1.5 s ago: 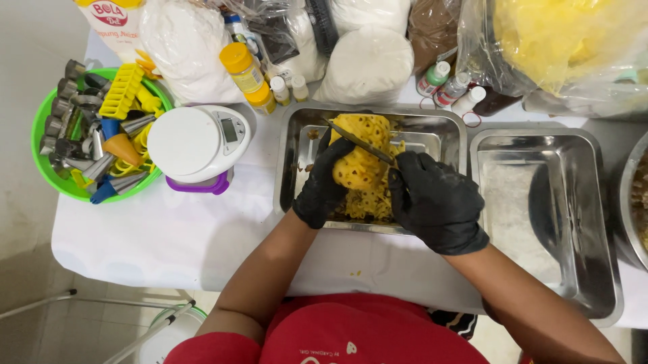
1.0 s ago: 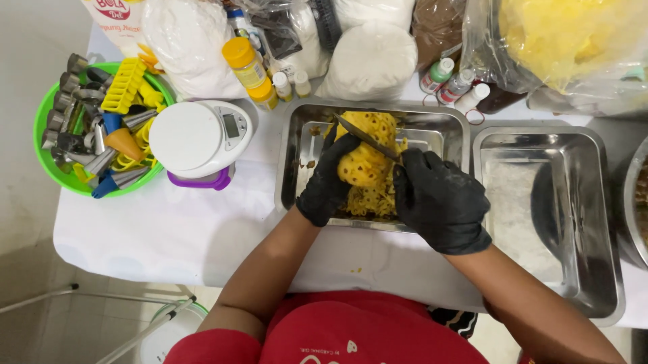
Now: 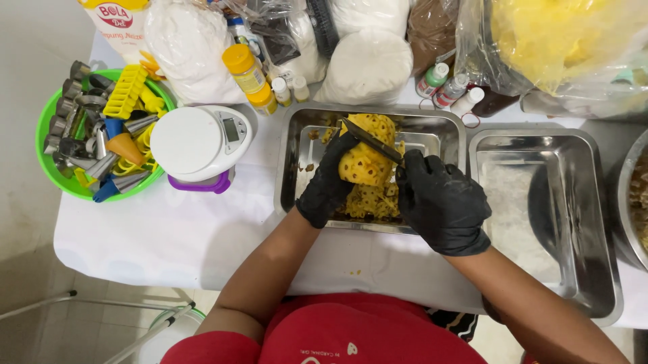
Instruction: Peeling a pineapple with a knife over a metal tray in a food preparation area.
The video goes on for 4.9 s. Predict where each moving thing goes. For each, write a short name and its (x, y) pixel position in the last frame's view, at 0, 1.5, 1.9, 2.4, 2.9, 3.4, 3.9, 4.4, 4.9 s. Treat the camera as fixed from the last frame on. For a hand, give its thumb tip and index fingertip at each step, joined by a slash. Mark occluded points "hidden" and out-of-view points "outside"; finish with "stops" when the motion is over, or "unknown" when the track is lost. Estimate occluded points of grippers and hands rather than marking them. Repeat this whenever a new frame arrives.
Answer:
knife with wooden handle: (386, 151) (387, 146) (390, 145) (418, 129) (391, 148) (427, 126) (397, 132) (379, 167) (379, 165)
left hand: (359, 129)/(374, 123) (366, 137)/(369, 130) (365, 138)/(382, 132) (382, 149)/(378, 122) (380, 147)/(374, 118) (362, 141)/(381, 132) (346, 138)/(375, 137) (356, 141)/(350, 114) (360, 140)/(345, 106)
right hand: (407, 182)/(410, 156) (410, 170)/(414, 147) (406, 162)/(400, 156) (393, 163)/(414, 121) (378, 159)/(398, 148) (400, 158)/(417, 134) (418, 165)/(408, 139) (400, 191)/(400, 166) (405, 192)/(399, 167)

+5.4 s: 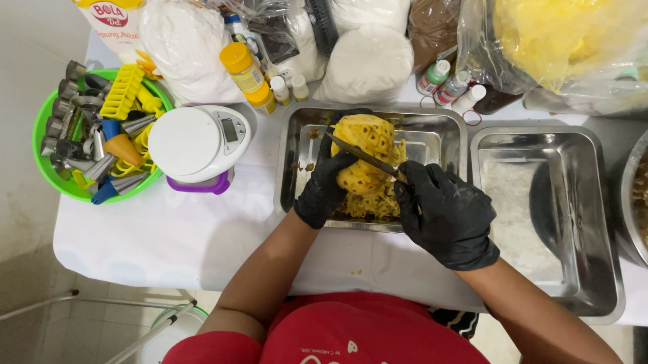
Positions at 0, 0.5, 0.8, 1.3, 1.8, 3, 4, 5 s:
peeled yellow pineapple: (362, 155) (362, 153) (361, 153) (363, 153) (365, 152) (371, 156) (394, 141) (378, 129)
knife with wooden handle: (381, 165) (380, 164) (379, 162) (377, 157) (379, 153) (430, 131) (427, 132) (429, 125)
left hand: (362, 145)/(345, 107) (359, 144)/(341, 106) (364, 143)/(339, 103) (363, 151)/(340, 109) (355, 143)/(342, 116) (331, 116)/(367, 121) (393, 158)/(371, 106) (384, 147)/(359, 101)
right hand: (405, 195)/(404, 166) (406, 195)/(403, 165) (407, 193)/(402, 166) (404, 189)/(400, 159) (403, 180)/(400, 154) (403, 158)/(414, 136) (408, 137)/(408, 129) (412, 140)/(424, 128)

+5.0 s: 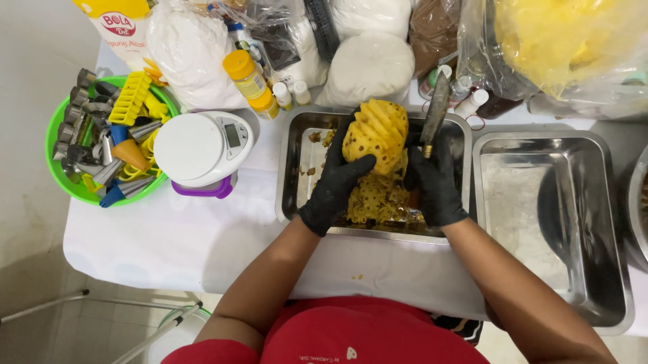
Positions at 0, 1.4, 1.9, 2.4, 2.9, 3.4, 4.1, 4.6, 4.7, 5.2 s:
peeled yellow pineapple: (377, 136) (366, 129) (367, 130) (367, 132) (371, 135) (373, 137) (366, 128) (364, 128) (361, 127) (367, 131)
knife with wooden handle: (430, 131) (392, 153) (392, 155) (389, 156) (382, 153) (383, 152) (384, 157) (377, 156) stops
left hand: (382, 155)/(358, 109) (372, 149)/(348, 103) (375, 151)/(349, 104) (375, 153)/(349, 108) (377, 150)/(356, 111) (378, 155)/(360, 113) (370, 148)/(347, 107) (350, 142)/(343, 104) (368, 146)/(341, 104) (374, 152)/(349, 107)
right hand: (413, 147)/(426, 134) (396, 183)/(404, 158) (398, 185)/(406, 162) (397, 188)/(406, 166) (390, 183)/(399, 155) (391, 180)/(399, 157) (394, 188)/(404, 164) (387, 184)/(397, 161) (390, 182)/(399, 162) (387, 178)/(399, 156)

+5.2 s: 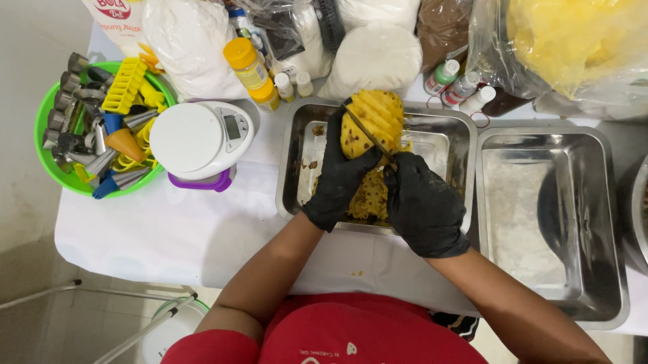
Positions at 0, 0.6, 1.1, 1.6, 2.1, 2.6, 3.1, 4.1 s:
knife with wooden handle: (380, 147) (379, 151) (378, 151) (395, 136) (389, 146) stops
left hand: (379, 148)/(353, 101) (370, 146)/(336, 102) (367, 146)/(356, 105) (370, 140)/(341, 102) (371, 143)/(345, 103) (379, 151)/(357, 106) (381, 151)/(359, 107) (378, 147)/(354, 110)
right hand: (391, 175)/(403, 152) (393, 179)/(405, 154) (387, 177)/(391, 148) (401, 167)/(405, 141) (398, 169)/(405, 147) (392, 171)/(397, 152) (400, 171)/(393, 170) (394, 182)/(396, 166)

